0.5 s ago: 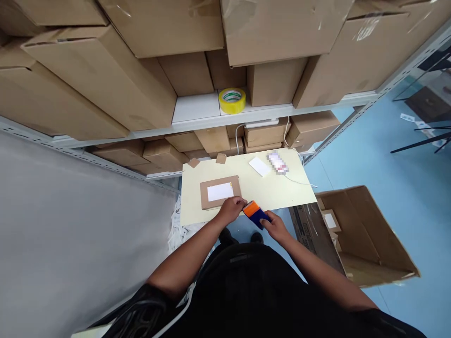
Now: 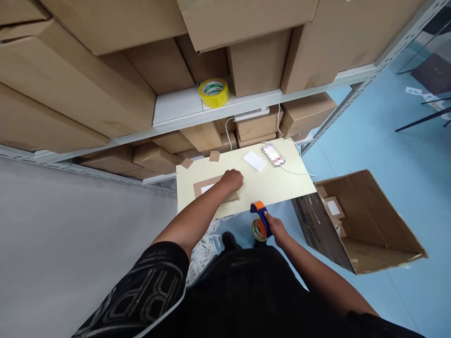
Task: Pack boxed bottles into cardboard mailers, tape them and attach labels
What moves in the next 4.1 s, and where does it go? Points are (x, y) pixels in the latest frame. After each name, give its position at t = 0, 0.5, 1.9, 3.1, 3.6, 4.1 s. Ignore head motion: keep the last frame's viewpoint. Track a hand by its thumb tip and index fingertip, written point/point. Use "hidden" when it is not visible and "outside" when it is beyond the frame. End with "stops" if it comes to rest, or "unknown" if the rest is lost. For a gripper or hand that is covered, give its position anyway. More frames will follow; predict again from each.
orange and blue tape dispenser: (261, 221) hidden (251, 229) hidden (241, 193) (248, 236)
left hand: (242, 183)/(239, 185) (237, 189)/(240, 184) (222, 219)/(214, 197) (219, 213)/(212, 193) (218, 215)/(217, 197) (222, 207)/(216, 190)

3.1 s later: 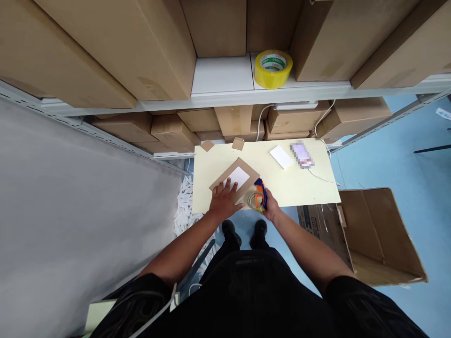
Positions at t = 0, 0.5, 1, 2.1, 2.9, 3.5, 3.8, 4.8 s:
brown cardboard mailer box: (235, 180) (237, 186) (238, 179) hidden (230, 188) stops
orange and blue tape dispenser: hidden (265, 188) (267, 235) (259, 215) (267, 215) (260, 166) (234, 101) (227, 70)

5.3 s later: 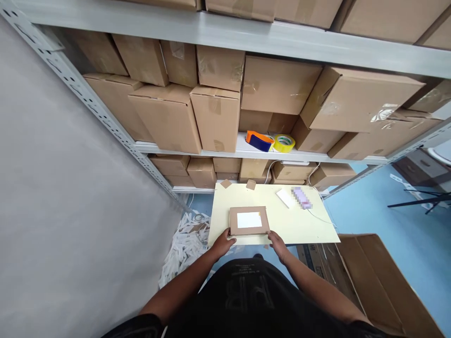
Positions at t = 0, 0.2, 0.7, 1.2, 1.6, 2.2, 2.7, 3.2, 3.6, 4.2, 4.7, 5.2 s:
brown cardboard mailer box: (249, 221) (249, 223) (250, 217) (250, 214) (255, 210) (251, 210) stops
white shipping label: (286, 198) (286, 198) (286, 198) (286, 198) (286, 198) (286, 198) (285, 198) (285, 197) (291, 194) (300, 208) (312, 214) (288, 192)
left hand: (236, 240)/(235, 228) (235, 242)/(235, 230) (235, 221)/(233, 213) (235, 216)/(234, 212) (258, 206)/(258, 202) (297, 203)/(293, 199) (285, 191)/(281, 189) (281, 190)/(280, 190) (297, 197)/(295, 198) (291, 200)/(296, 198) (297, 199)/(297, 199) (281, 187)/(278, 192)
right hand: (269, 231)/(266, 232) (270, 230)/(266, 234) (269, 212)/(267, 211) (269, 214)/(265, 213) (278, 218)/(276, 223) (297, 236)/(294, 241) (298, 227)/(295, 231) (296, 225)/(293, 229) (303, 206)/(299, 211) (307, 207)/(309, 212) (321, 213)/(320, 222) (297, 191)/(296, 196)

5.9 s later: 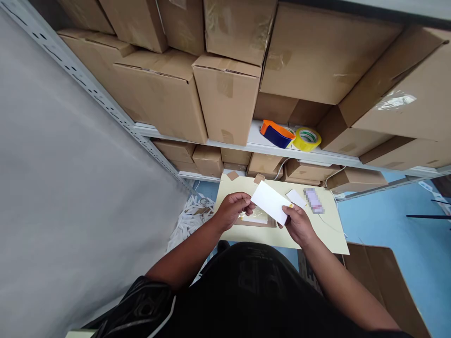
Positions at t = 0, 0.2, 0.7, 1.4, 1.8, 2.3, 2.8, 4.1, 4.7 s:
white shipping label: (271, 202) (269, 206) (272, 210) (275, 210) (274, 205) (292, 188) (293, 195) (264, 213) (251, 212)
left hand: (251, 200)/(250, 204) (248, 204)/(248, 207) (251, 209)/(250, 213) (256, 211)/(255, 214) (258, 198)/(254, 203) (268, 204)/(268, 210) (267, 212)/(265, 219) (261, 217)/(259, 222) (238, 220)/(237, 222)
right hand: (282, 206)/(281, 208) (279, 210)/(279, 212) (281, 213)/(281, 215) (284, 213)/(283, 215) (298, 209)/(286, 210) (278, 199)/(275, 198) (276, 209)/(274, 211) (265, 213)/(267, 206) (264, 207)/(261, 211)

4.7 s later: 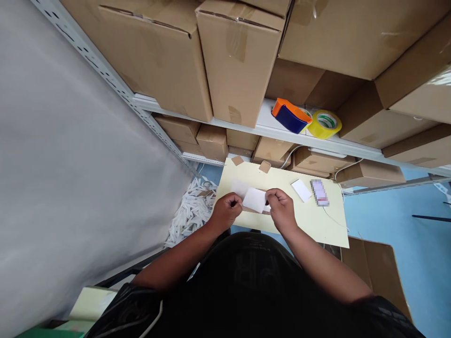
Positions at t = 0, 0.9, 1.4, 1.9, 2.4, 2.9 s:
white shipping label: (254, 199) (259, 196) (266, 194) (260, 201) (258, 199) (256, 200)
left hand: (239, 206)/(239, 208) (216, 197)/(221, 195) (252, 203)/(252, 202) (248, 198)/(247, 203) (248, 195)/(242, 195) (242, 196)/(239, 196)
right hand: (268, 195)/(265, 199) (268, 193)/(269, 196) (271, 203)/(271, 201) (273, 205)/(275, 216) (270, 202)/(273, 205) (273, 200)/(272, 199)

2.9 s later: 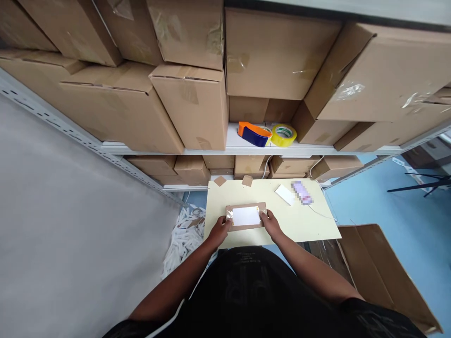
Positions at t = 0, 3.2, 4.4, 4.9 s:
left hand: (231, 216)/(229, 217) (308, 291)/(298, 279) outside outside
right hand: (261, 211)/(261, 211) (341, 242)/(328, 232) unknown

